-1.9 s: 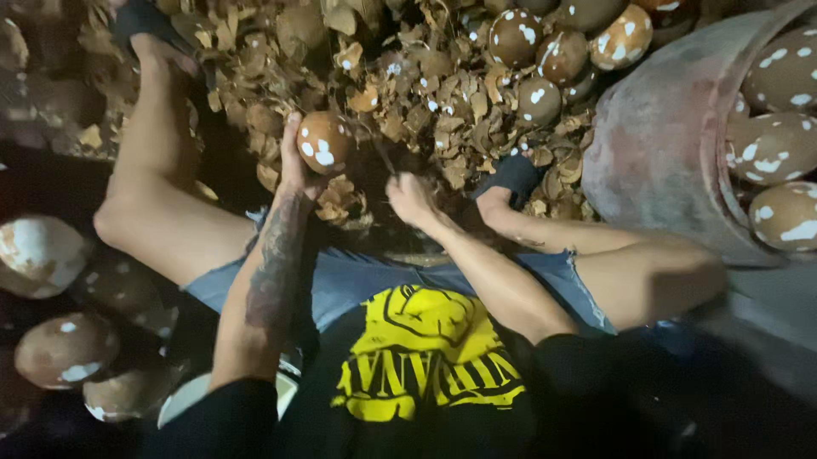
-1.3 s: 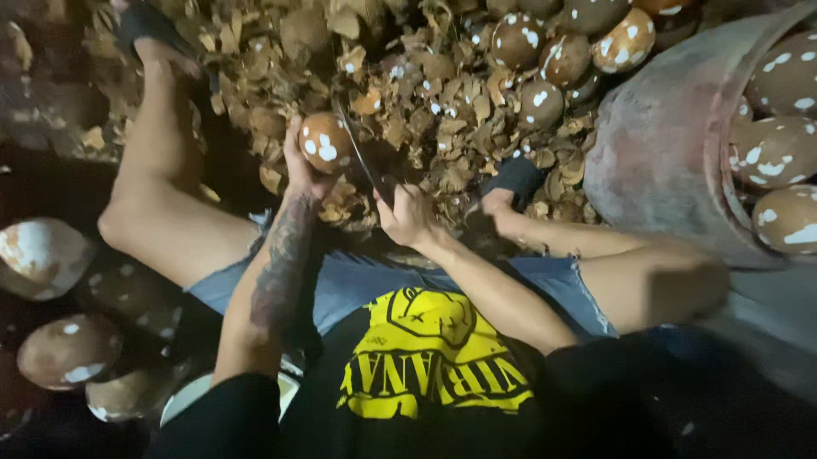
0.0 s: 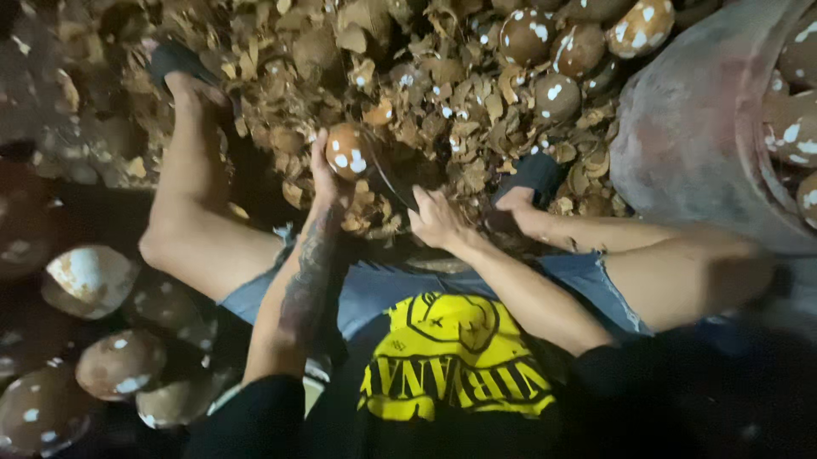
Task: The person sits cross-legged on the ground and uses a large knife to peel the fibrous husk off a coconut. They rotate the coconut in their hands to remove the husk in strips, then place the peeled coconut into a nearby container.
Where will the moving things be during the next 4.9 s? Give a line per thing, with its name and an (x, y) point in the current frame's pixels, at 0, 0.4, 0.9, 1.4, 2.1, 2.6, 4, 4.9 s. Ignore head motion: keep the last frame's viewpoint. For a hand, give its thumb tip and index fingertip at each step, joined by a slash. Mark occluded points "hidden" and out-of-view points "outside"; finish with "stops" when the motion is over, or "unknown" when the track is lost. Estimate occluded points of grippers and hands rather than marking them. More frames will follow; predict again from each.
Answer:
shelled brown coconut with white spots: (349, 150) (352, 157) (356, 162) (349, 160) (345, 150) (345, 146) (403, 129) hidden
large dark knife: (389, 176) (415, 171) (417, 169) (403, 170) (379, 187) (395, 172) (437, 83) (437, 83)
left hand: (324, 129)/(352, 130) (325, 130)/(343, 125) (326, 132)/(354, 133) (324, 134)/(346, 132) (317, 131)/(346, 126) (321, 125)/(338, 126) (381, 104)/(397, 116) outside
right hand: (407, 217)/(409, 210) (420, 198)/(425, 205) (429, 201)/(432, 203) (413, 212)/(418, 215) (410, 233)/(409, 226) (414, 216)/(413, 193) (399, 144)/(405, 103) unknown

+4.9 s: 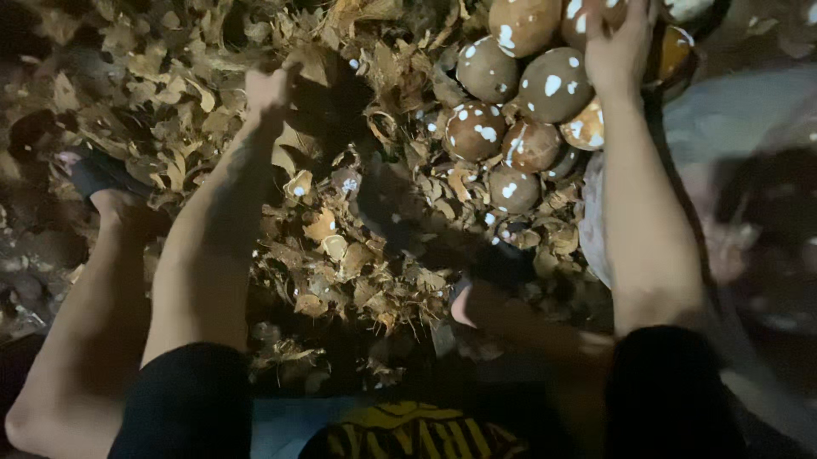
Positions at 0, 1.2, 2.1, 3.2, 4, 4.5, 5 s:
large dark knife: (379, 204) (391, 230) (316, 337) (360, 228) stops
fibrous brown coconut: (313, 92) (208, 169) (250, 294) (278, 352) (322, 349) (343, 350) (310, 310)
strip of coconut husk fiber: hidden hidden hidden hidden (332, 333) (369, 306) (589, 215)
left hand: (306, 57)/(289, 60) (144, 198)/(190, 160) (193, 299)/(236, 257) (239, 287)/(289, 279) (318, 277)/(345, 263) (344, 284)/(364, 262) (272, 285)/(318, 261)

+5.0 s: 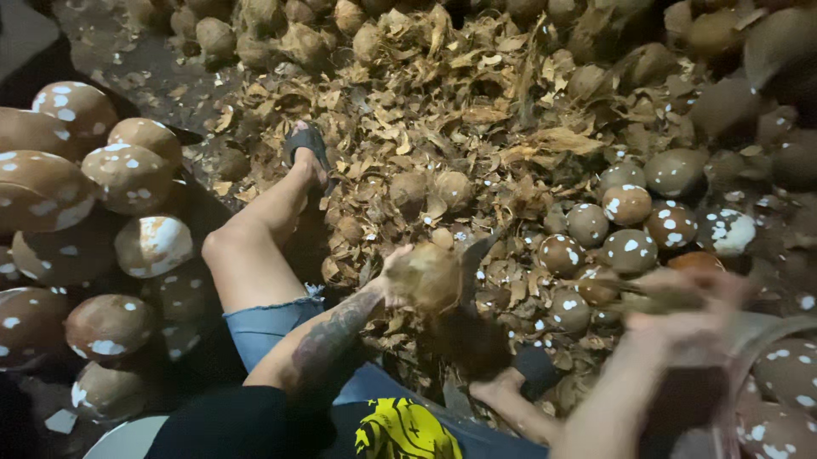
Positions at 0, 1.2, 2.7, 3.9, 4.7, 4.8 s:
large dark knife: (472, 265) (472, 265) (472, 265) (474, 266) (512, 316) (439, 303)
fibrous brown coconut: (425, 278) (465, 291) (409, 261) (413, 243) (400, 255) (398, 258)
left hand: (414, 246)/(446, 254) (475, 261)/(484, 258) (392, 239)/(403, 246) (382, 226)/(416, 230) (383, 236)/(402, 236) (387, 239)/(402, 238)
right hand: (734, 303)/(712, 284) (562, 258)/(522, 303) (640, 255)/(640, 263) (456, 309)/(477, 289) (441, 368)/(446, 377) (425, 373)/(427, 392)

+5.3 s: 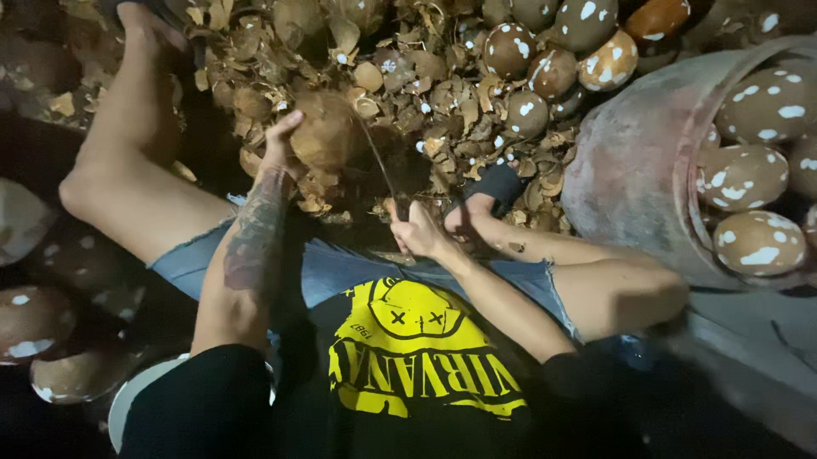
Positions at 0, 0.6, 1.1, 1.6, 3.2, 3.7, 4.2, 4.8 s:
large dark knife: (380, 166) (377, 177) (379, 171) (381, 163) (405, 166) (393, 181) (382, 183) (373, 173)
left hand: (302, 114)/(319, 106) (311, 114)/(320, 114) (312, 121)/(331, 116) (307, 110)/(329, 103) (285, 103)/(319, 99) (313, 111)/(319, 103) (274, 101)/(302, 88) (277, 101)/(305, 93)
right hand: (390, 233)/(403, 263) (388, 246)/(399, 266) (390, 240)/(399, 257) (390, 230)/(397, 235) (397, 228)/(402, 251) (394, 234)/(402, 254) (386, 233)/(396, 250) (386, 227)/(394, 241)

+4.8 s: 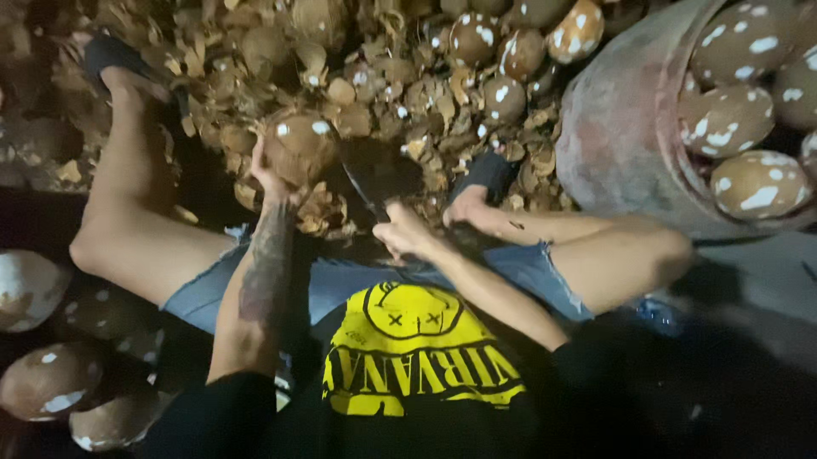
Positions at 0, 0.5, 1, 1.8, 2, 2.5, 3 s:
large dark knife: (357, 182) (434, 246) (453, 182) (371, 198) (360, 146) (383, 181) (377, 203)
left hand: (252, 131)/(278, 118) (252, 123)/(277, 113) (268, 135)/(294, 127) (269, 135)/(291, 122) (264, 130)/(288, 118) (250, 132)/(279, 119) (254, 122)/(271, 111)
right hand: (377, 233)/(388, 245) (376, 233)/(386, 237) (423, 214)/(406, 215) (377, 238)/(385, 239) (377, 228)/(396, 244) (391, 233)/(397, 238) (385, 243)/(390, 245)

